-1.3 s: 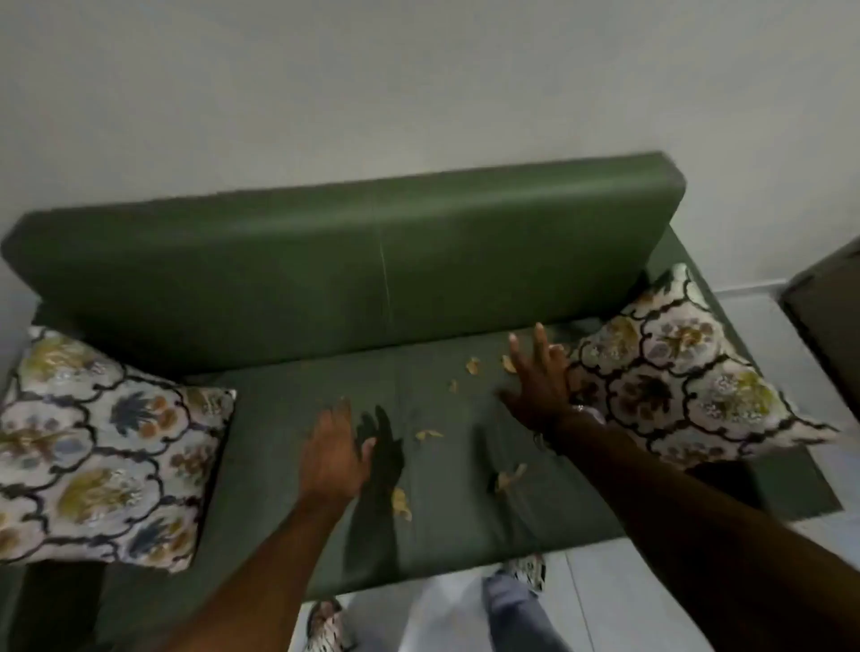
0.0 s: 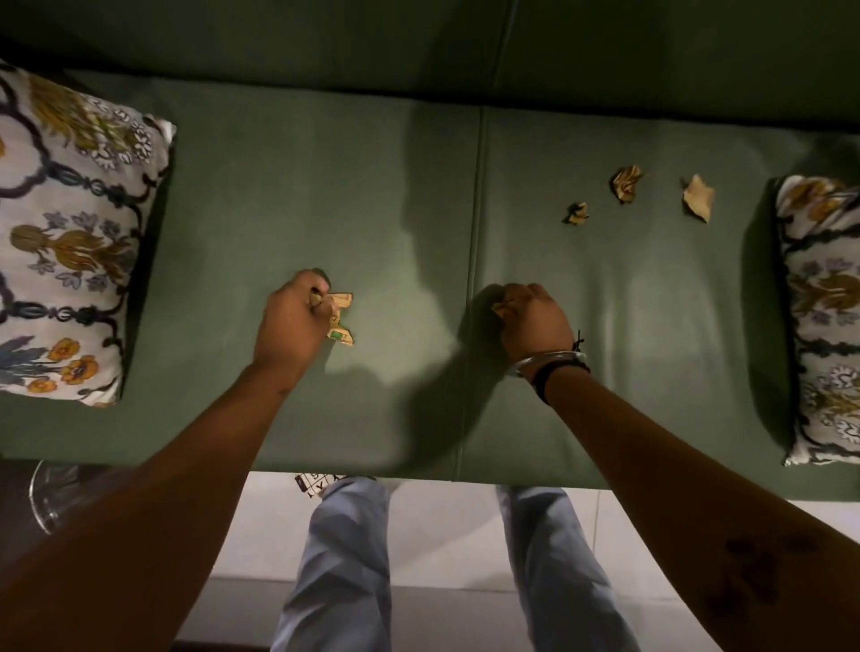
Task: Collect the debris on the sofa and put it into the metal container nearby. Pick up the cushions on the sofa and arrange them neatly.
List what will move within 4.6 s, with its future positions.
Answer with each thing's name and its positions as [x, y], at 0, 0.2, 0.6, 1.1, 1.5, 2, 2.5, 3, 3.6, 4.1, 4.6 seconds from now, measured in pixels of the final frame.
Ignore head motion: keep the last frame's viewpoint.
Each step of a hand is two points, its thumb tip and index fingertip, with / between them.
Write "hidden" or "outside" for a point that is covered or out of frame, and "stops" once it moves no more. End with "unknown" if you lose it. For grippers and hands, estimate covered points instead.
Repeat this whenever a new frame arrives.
yellow-green crumpled wrapper: [337, 317] [344, 318] [128, 502] [96, 510] hidden hidden hidden hidden hidden hidden hidden
twisted tan scrap: [501, 309] [487, 330] [184, 481] hidden hidden hidden hidden hidden hidden hidden hidden
crumpled brown scrap: [626, 183] [626, 183] [626, 183] [626, 183] [626, 183] [626, 183] [467, 278] [45, 511] hidden hidden hidden
flat tan scrap: [699, 198] [699, 198] [699, 198] [699, 198] [699, 198] [646, 204] hidden hidden hidden hidden hidden
floral patterned cushion: [70, 235] [70, 235] [70, 235] [70, 235] [70, 235] [70, 235] [70, 235] [70, 235] outside outside [201, 116]
left hand: [325, 306]/[328, 296] [322, 316]/[330, 317] [98, 517]/[90, 521] [83, 513]/[72, 506] [533, 246]/[519, 217] [572, 221]/[573, 220] [335, 345]/[335, 350] [45, 536]/[42, 533] outside outside [510, 222]/[457, 179]
right hand: [506, 307]/[503, 299] [477, 333]/[474, 335] [124, 505]/[148, 507] [167, 521]/[163, 529] [670, 216]/[704, 178] [658, 196]/[676, 153] [475, 278]/[483, 283] [50, 522]/[58, 489] outside [72, 9]/outside [679, 258]/[727, 266]

